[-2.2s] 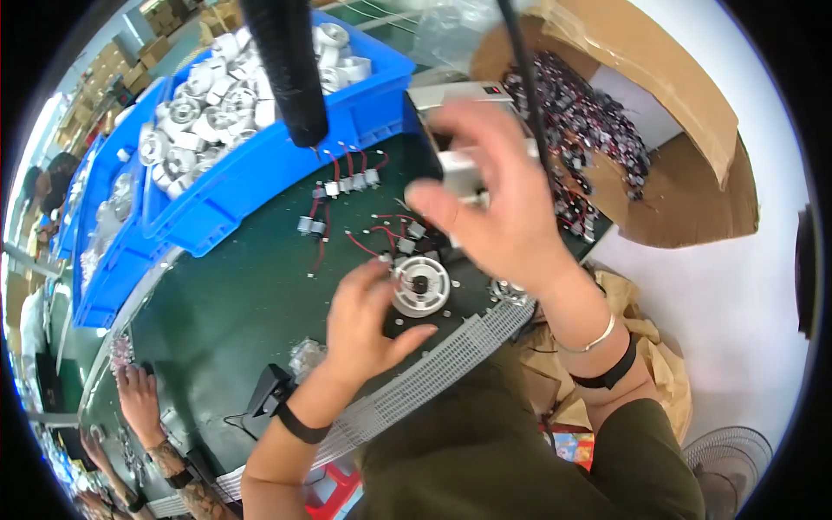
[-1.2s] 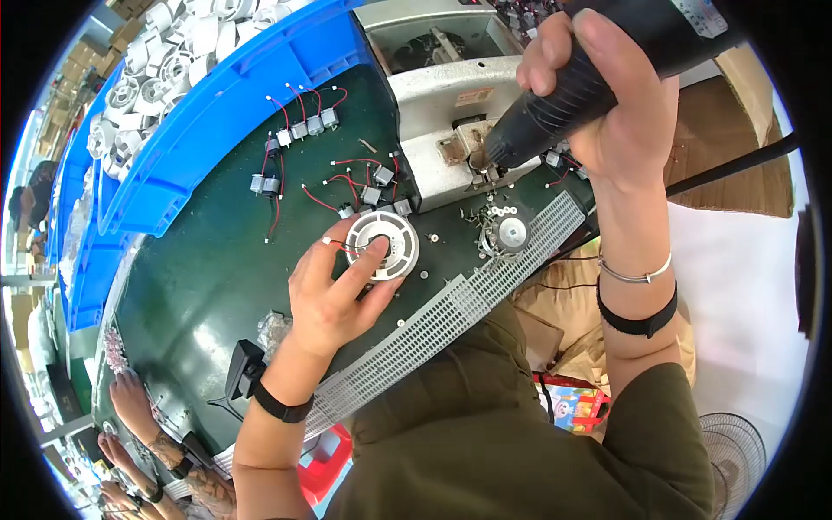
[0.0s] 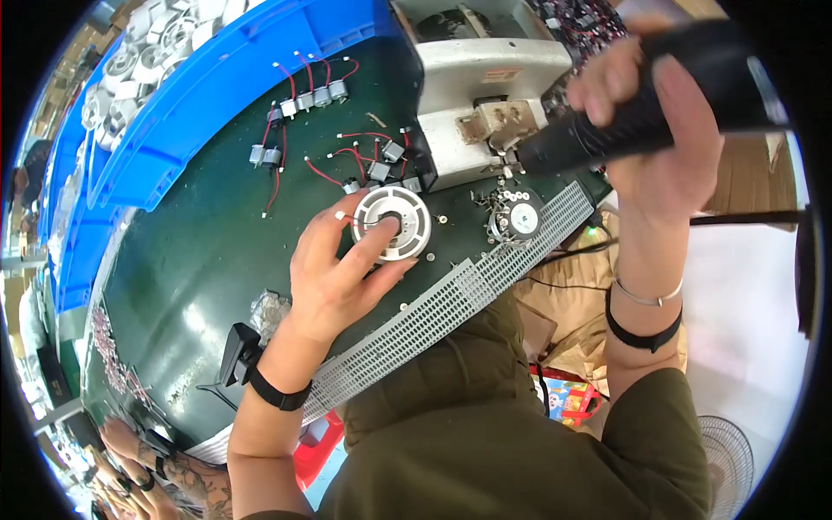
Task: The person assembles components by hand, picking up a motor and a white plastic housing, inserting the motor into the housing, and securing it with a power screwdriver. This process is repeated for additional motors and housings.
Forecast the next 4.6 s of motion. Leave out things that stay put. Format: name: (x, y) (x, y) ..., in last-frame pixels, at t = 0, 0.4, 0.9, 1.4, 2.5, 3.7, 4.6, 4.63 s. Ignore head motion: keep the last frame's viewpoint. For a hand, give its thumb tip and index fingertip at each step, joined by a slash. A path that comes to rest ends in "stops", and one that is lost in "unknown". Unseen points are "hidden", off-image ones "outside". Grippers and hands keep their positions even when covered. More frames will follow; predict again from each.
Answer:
black power screwdriver: (657, 104) (558, 107) (553, 90) (524, 104) outside outside hidden hidden
white plastic housing: (391, 224) (398, 218) (400, 220) (398, 217) hidden (131, 307) stops
small motor with red wire: hidden hidden hidden hidden (254, 154) (436, 141) (400, 221) (400, 218)
left hand: (400, 257)/(390, 220) (412, 248)/(403, 219) (419, 250)/(407, 221) (418, 250)/(407, 219) (108, 204)/(88, 189) (405, 267)/(381, 173) (413, 265)/(385, 168) (413, 266)/(379, 167)
right hand: (685, 89)/(629, 20) (710, 30)/outside outside (348, 15)/outside (292, 164)/(276, 157) (438, 176)/(434, 120) (432, 232)/(408, 220) (433, 235)/(409, 222)

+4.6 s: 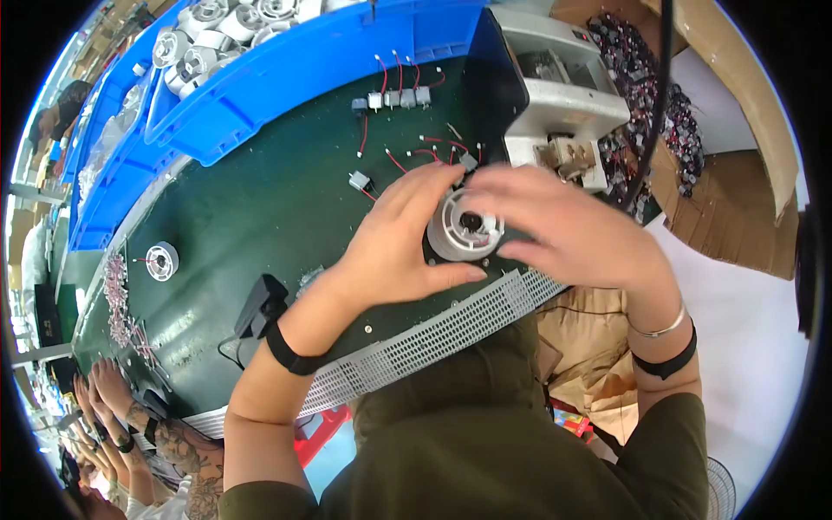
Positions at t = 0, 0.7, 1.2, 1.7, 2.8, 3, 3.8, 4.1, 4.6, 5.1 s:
black power screwdriver: hidden (677, 88) (667, 138) (690, 154) (606, 126) (598, 125) (621, 57) outside stops
white plastic housing: (468, 224) (472, 223) (457, 228) (459, 226) (476, 223) (476, 222) (323, 178) (148, 270) stops
small motor with red wire: (471, 222) (472, 223) (461, 226) (461, 225) (476, 223) (476, 222) (321, 180) hidden hidden hidden
small motor with red wire: (359, 181) (359, 181) (359, 181) (359, 181) (359, 181) (359, 181) (359, 181) (359, 181) (349, 170) (491, 138)
left hand: (472, 267)/(463, 174) (465, 257)/(472, 223) (452, 257)/(460, 224) (457, 256)/(462, 225) (470, 258)/(471, 226) (476, 259)/(472, 231) (337, 202)/(304, 166) (155, 231)/(123, 225) (249, 40)/(255, 10) (451, 240)/(440, 175)
right hand: (498, 241)/(481, 226) (697, 51)/(680, 43) (663, 122)/(656, 118) (667, 152)/(657, 81) (546, 91)/(548, 14) (542, 93)/(549, 17) (660, 9)/outside (377, 187)/(388, 122) (362, 186)/(360, 170) (506, 168)/(501, 122)

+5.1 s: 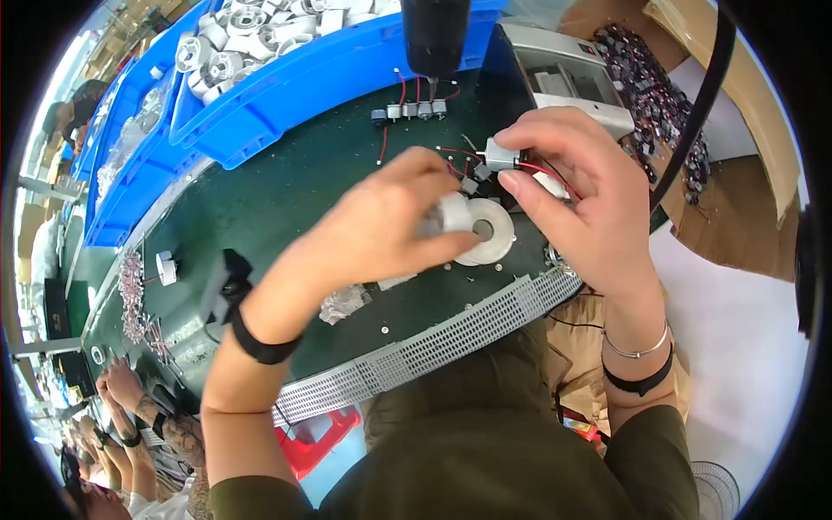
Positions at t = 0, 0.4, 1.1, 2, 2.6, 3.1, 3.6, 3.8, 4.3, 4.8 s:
black power screwdriver: (435, 36) (435, 36) (435, 36) (679, 142) (687, 163) (626, 152) (615, 156) (612, 155) (597, 163) (625, 98)
white plastic housing: (449, 216) (486, 233) (480, 235) (473, 236) (471, 237) (483, 233) (485, 232) (485, 232) (487, 233) (417, 204)
small motor with red wire: (502, 153) (528, 207) (481, 235) (475, 235) (473, 236) (484, 232) (485, 231) (485, 231) (486, 232) (416, 204)
left hand: (464, 248)/(453, 187) (503, 266)/(491, 184) (484, 289)/(476, 232) (472, 267)/(473, 235) (469, 265)/(472, 234) (482, 264)/(484, 236) (485, 263)/(483, 236) (485, 264)/(484, 235) (486, 263)/(485, 234) (432, 230)/(403, 186)
right hand: (515, 181)/(510, 139) (540, 221)/(538, 187) (501, 46)/outside (725, 150)/(702, 83) (687, 153)/(669, 99) (648, 82)/(602, 24) (652, 99)/(595, 36) (633, 94)/(586, 36) (621, 133)/(536, 69) (694, 27)/outside

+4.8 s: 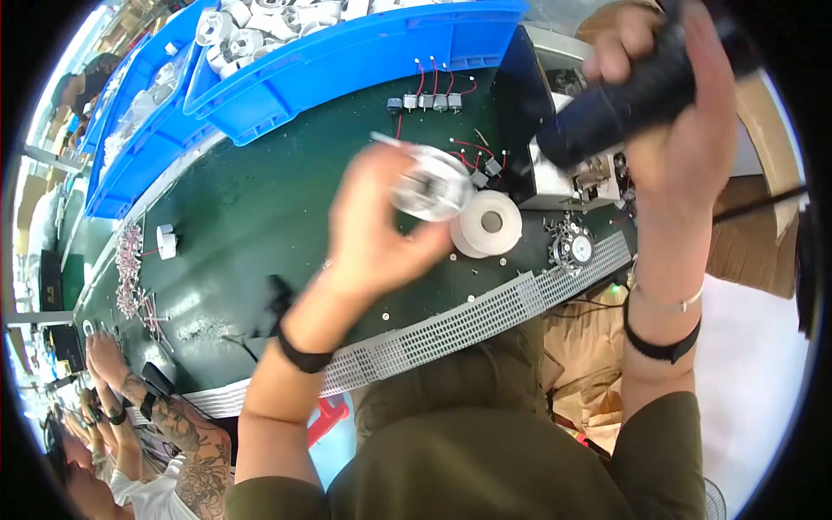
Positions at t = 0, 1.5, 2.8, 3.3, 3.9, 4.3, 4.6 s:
black power screwdriver: (637, 97) (620, 16) (620, 16) (620, 16) outside (699, 133) (694, 155)
white plastic housing: (432, 183) (177, 226) stops
white plastic housing: hidden (430, 166) (492, 219) (493, 220) (494, 225) (482, 222) (478, 227)
small motor with red wire: hidden (529, 159) (518, 198) (503, 211) (494, 225) (481, 222) (479, 225)
left hand: (443, 212)/(420, 165) (452, 199)/(428, 152) (492, 259)/(505, 179) (490, 254)/(486, 191) (486, 261)/(499, 223) (480, 259)/(487, 223) (475, 260)/(484, 225)
right hand: (701, 34)/outside (536, 168)/(532, 145) (530, 220)/(530, 185) (505, 226)/(512, 204) unknown

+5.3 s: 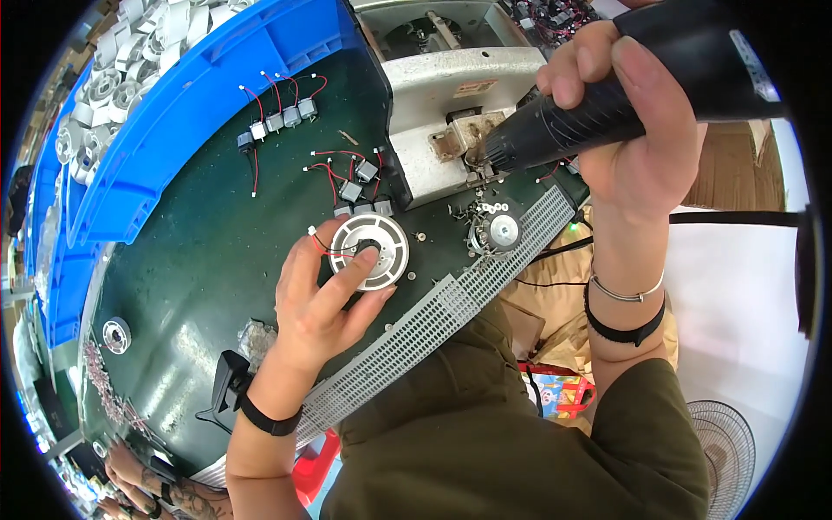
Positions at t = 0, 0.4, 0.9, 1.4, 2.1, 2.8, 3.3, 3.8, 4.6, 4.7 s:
black power screwdriver: (630, 91) (634, 100) (655, 131) (542, 95) (548, 111) (556, 40) outside stops
white plastic housing: (368, 251) (369, 250) (374, 242) (388, 232) (394, 231) (346, 229) (174, 333) (114, 381) stops
small motor with red wire: (368, 248) (368, 247) (370, 244) (380, 235) (385, 236) (339, 236) hidden hidden hidden hidden
small motor with red wire: (244, 140) (244, 140) (244, 140) (244, 140) (244, 140) (244, 140) (244, 140) (283, 145) (401, 170) (425, 174)
row of small wired motors: (283, 118) (283, 118) (283, 118) (283, 118) (283, 118) (283, 118) (279, 117) (258, 145) (228, 192) (228, 192)
left hand: (383, 284)/(371, 252) (383, 283)/(370, 250) (384, 279)/(371, 247) (396, 273)/(379, 245) (401, 273)/(383, 243) (353, 264)/(308, 225) (73, 238)/(56, 230) (174, 86)/(164, 83) (318, 253)/(346, 212) (353, 265)/(371, 232)
right hand: (651, 73)/(619, 21) (655, 75)/outside (701, 128)/(653, 21) outside outside unknown

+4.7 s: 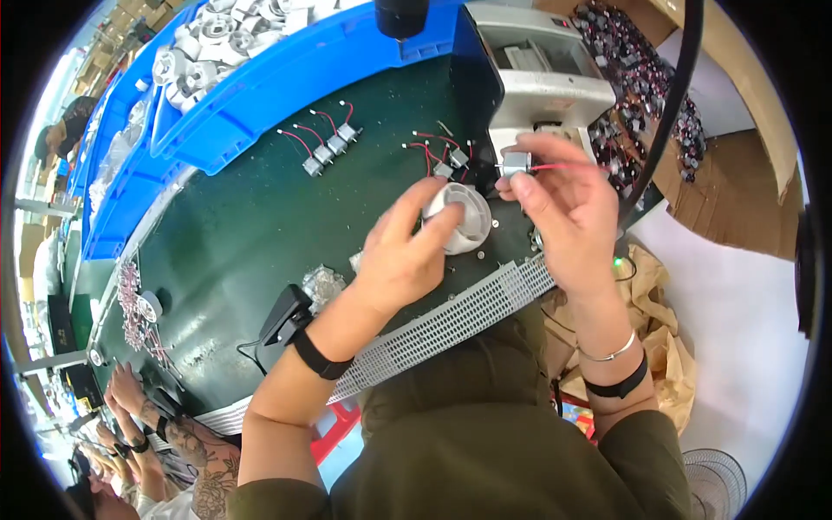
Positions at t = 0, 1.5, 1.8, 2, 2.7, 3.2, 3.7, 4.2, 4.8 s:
black power screwdriver: (402, 19) (402, 19) (402, 19) (402, 19) (680, 127) (664, 127) (679, 136) (606, 124) (596, 130)
small motor with red wire: (516, 164) (463, 212) (464, 213) (463, 216) (455, 216) (452, 218) (454, 217) (464, 213) (467, 216)
left hand: (436, 233)/(463, 204) (458, 244)/(447, 187) (473, 250)/(442, 197) (464, 266)/(464, 225) (451, 248)/(457, 217) (445, 252)/(453, 217) (448, 249)/(454, 217) (463, 246)/(466, 217) (465, 248)/(468, 216)
right hand: (513, 183)/(515, 144) (477, 226)/(480, 199) (472, 228)/(471, 199) outside (680, 94)/(656, 92) (696, 124)/(676, 66) (658, 121)/(640, 77) (584, 60)/(545, 1) (571, 104)/(540, 112)

